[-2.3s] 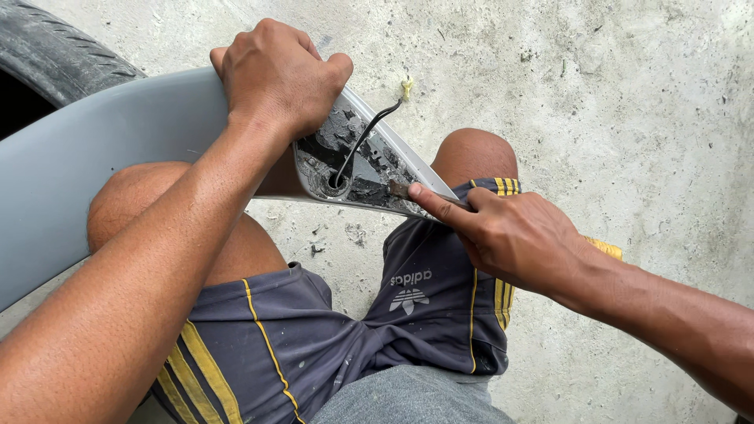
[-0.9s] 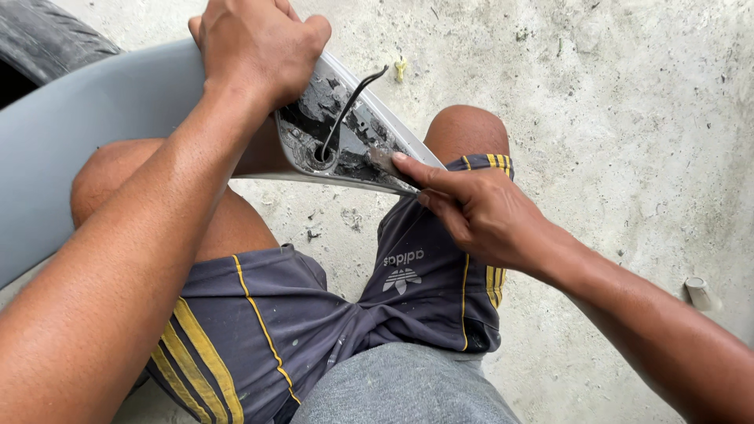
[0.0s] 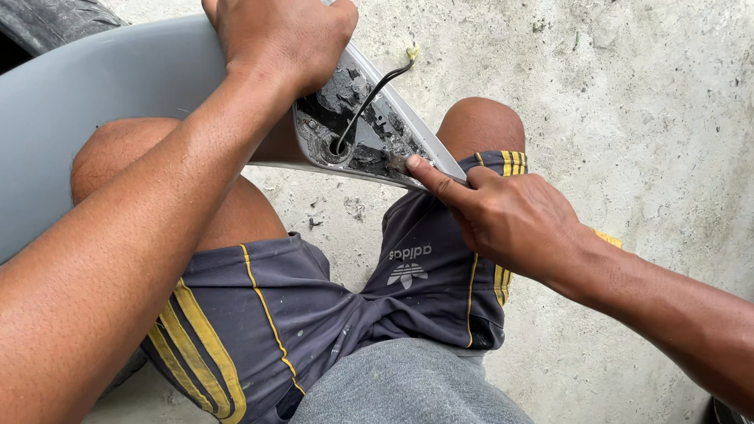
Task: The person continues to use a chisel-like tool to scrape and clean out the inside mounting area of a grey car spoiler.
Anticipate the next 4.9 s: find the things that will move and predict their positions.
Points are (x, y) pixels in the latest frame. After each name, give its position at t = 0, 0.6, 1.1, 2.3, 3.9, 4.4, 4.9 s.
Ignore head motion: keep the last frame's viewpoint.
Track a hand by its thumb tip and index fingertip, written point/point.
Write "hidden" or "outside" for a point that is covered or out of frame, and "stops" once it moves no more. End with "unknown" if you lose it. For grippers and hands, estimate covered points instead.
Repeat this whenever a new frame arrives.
grey car spoiler: (153, 82) (156, 80) (145, 69) (159, 79) (159, 83) hidden hidden
yellow-handled chisel: (495, 203) (479, 199) (477, 205) (471, 195) (469, 211) (454, 200) (426, 213)
left hand: (330, 15)/(324, 32) (328, 20)/(329, 43) (338, 7)/(314, 45) (336, 15)/(330, 26) (326, 22)/(329, 40) unknown
right hand: (463, 214)/(413, 169) (442, 208)/(404, 161) (443, 208)/(412, 161) (451, 214)/(397, 171) (433, 222)/(390, 172) (428, 211)/(379, 166) (399, 202)/(376, 160)

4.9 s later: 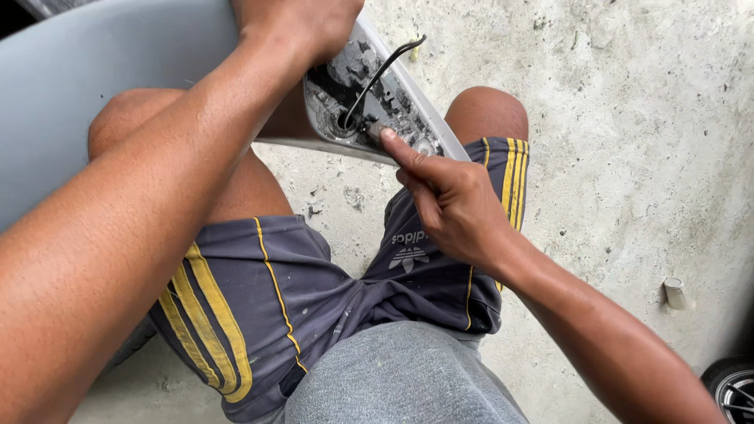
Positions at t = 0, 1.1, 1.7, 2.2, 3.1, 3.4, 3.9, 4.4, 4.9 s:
grey car spoiler: hidden (116, 56) outside (70, 41) (107, 30) (113, 29) (106, 19) (129, 39) (125, 37)
yellow-handled chisel: (436, 194) (512, 86) (513, 142) (514, 185) (492, 159) (489, 160) (443, 176) (490, 161) (490, 157)
right hand: (410, 184)/(389, 141) (487, 70)/(490, 80) (445, 100)/(444, 80) (467, 186)/(432, 136) (446, 178)/(399, 136) (446, 172)/(393, 132) (422, 171)/(398, 131) (439, 165)/(461, 128) (442, 160)/(464, 130)

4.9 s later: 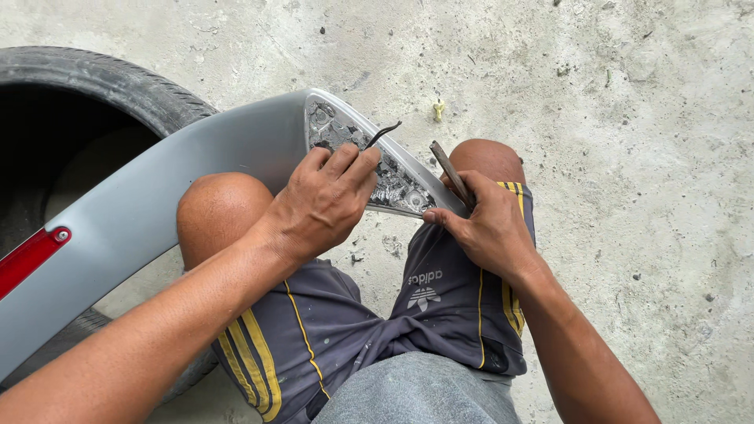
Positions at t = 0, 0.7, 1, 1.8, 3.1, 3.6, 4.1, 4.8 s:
grey car spoiler: (200, 153) (187, 162) (183, 160) (179, 156) (171, 159) (270, 173) stops
yellow-handled chisel: (471, 210) (474, 222) (482, 260) (473, 247) (497, 244) (483, 237) (475, 233) (451, 250)
left hand: (365, 185)/(366, 185) (394, 257)/(389, 229) (414, 218)/(412, 234) (356, 186)/(365, 191) (324, 155)/(285, 128) (322, 157)/(289, 130) (319, 156)/(310, 119) (317, 158)/(299, 124)
right hand: (426, 216)/(448, 188) (446, 216)/(445, 186) (447, 268)/(441, 230) (441, 250)/(440, 227) (445, 249)/(406, 216) (434, 242)/(399, 216) (431, 240)/(395, 215) (414, 237)/(392, 213)

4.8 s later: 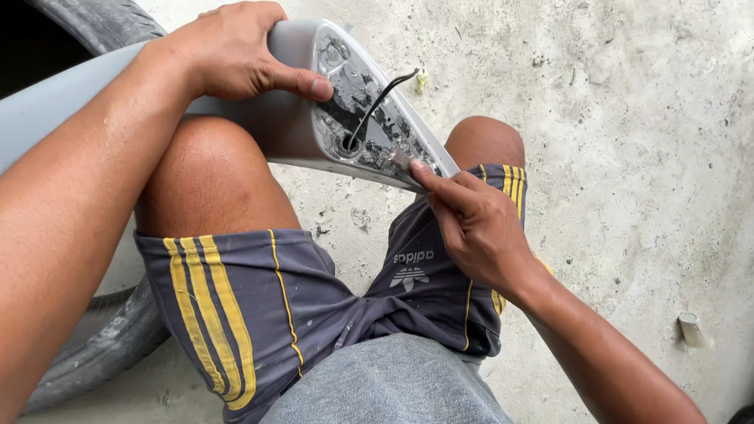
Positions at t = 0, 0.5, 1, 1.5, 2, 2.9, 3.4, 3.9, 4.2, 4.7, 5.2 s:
yellow-handled chisel: (474, 218) (456, 227) (446, 217) (442, 219) (439, 216) (444, 207) (436, 200) (451, 210) (447, 207) (434, 201) (455, 192)
left hand: (332, 97)/(303, 55) (336, 97)/(297, 56) (335, 97)/(299, 62) (337, 97)/(280, 85) (333, 95)/(272, 99) (333, 92)/(294, 55) (331, 87)/(304, 43) (333, 90)/(291, 53) (333, 92)/(309, 57) (333, 88)/(265, 81) (331, 85)/(293, 15)
right hand: (432, 202)/(413, 173) (432, 220)/(407, 183) (428, 220)/(395, 183) (420, 215)/(390, 180) (413, 212)/(384, 177) (418, 209)/(388, 171) (414, 201)/(379, 164) (417, 208)/(388, 171) (423, 209)/(384, 172) (406, 203)/(374, 167) (441, 165)/(445, 118)

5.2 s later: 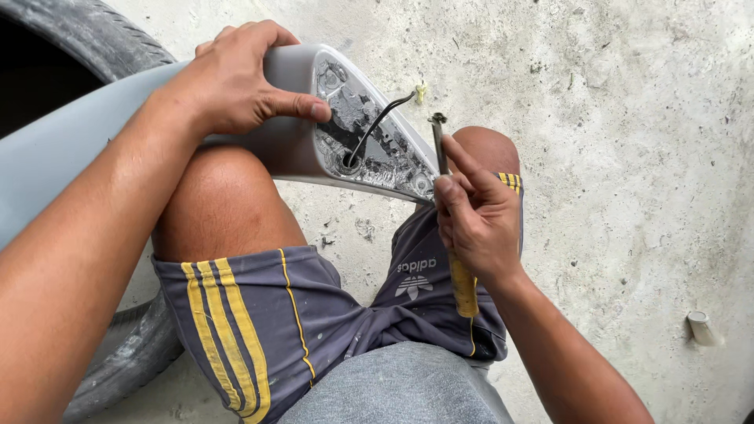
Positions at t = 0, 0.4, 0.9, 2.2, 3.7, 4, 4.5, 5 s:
grey car spoiler: (265, 144) (249, 101) (226, 113) (234, 106) (110, 102) (114, 102) (90, 106) (125, 99)
yellow-handled chisel: (452, 218) (494, 282) (507, 258) (511, 253) (437, 219) (429, 220) (440, 211) (429, 222)
left hand: (331, 121)/(294, 56) (438, 238)/(441, 242) (394, 165)/(395, 153) (434, 199)/(435, 205) (326, 124)/(290, 83) (327, 126)/(293, 82) (323, 95)/(294, 87) (323, 95)/(293, 86)
right hand: (438, 193)/(440, 148) (464, 284)/(457, 250) (487, 260)/(483, 232) (498, 240)/(485, 216) (409, 219)/(388, 168) (404, 212)/(383, 164) (417, 203)/(399, 157) (401, 210)/(384, 164)

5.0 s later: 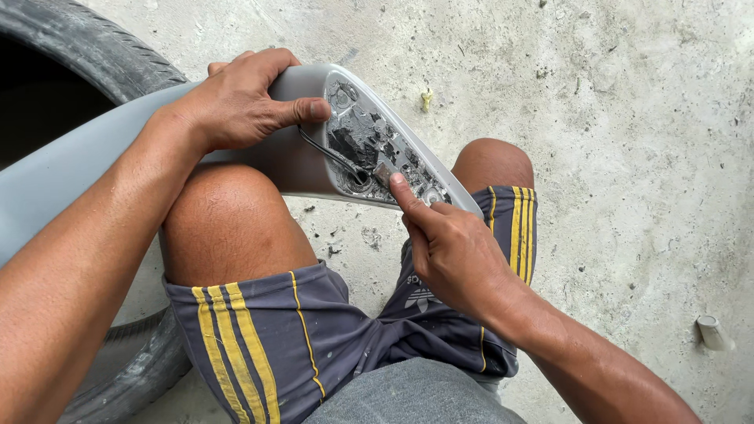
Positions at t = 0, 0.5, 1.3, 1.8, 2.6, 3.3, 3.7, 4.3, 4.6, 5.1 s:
grey car spoiler: (130, 124) (122, 123) (134, 124) (132, 122) (128, 129) (178, 149) (191, 142) (197, 154) (186, 159) (201, 174)
yellow-handled chisel: (438, 241) (450, 236) (448, 220) (453, 229) (427, 218) (490, 224) stops
left hand: (330, 113)/(298, 102) (329, 113)/(304, 102) (330, 115)/(300, 103) (328, 110)/(304, 99) (327, 105)/(299, 92) (369, 150)/(371, 164) (366, 149)/(364, 151) (370, 151)/(372, 166) (373, 150)/(366, 153) (362, 160)/(365, 153)
right hand: (410, 228)/(392, 183) (426, 220)/(406, 179) (418, 217)/(392, 169) (420, 220)/(397, 176) (397, 200)/(382, 155) (456, 198)/(466, 171) (457, 199)/(468, 184) stops

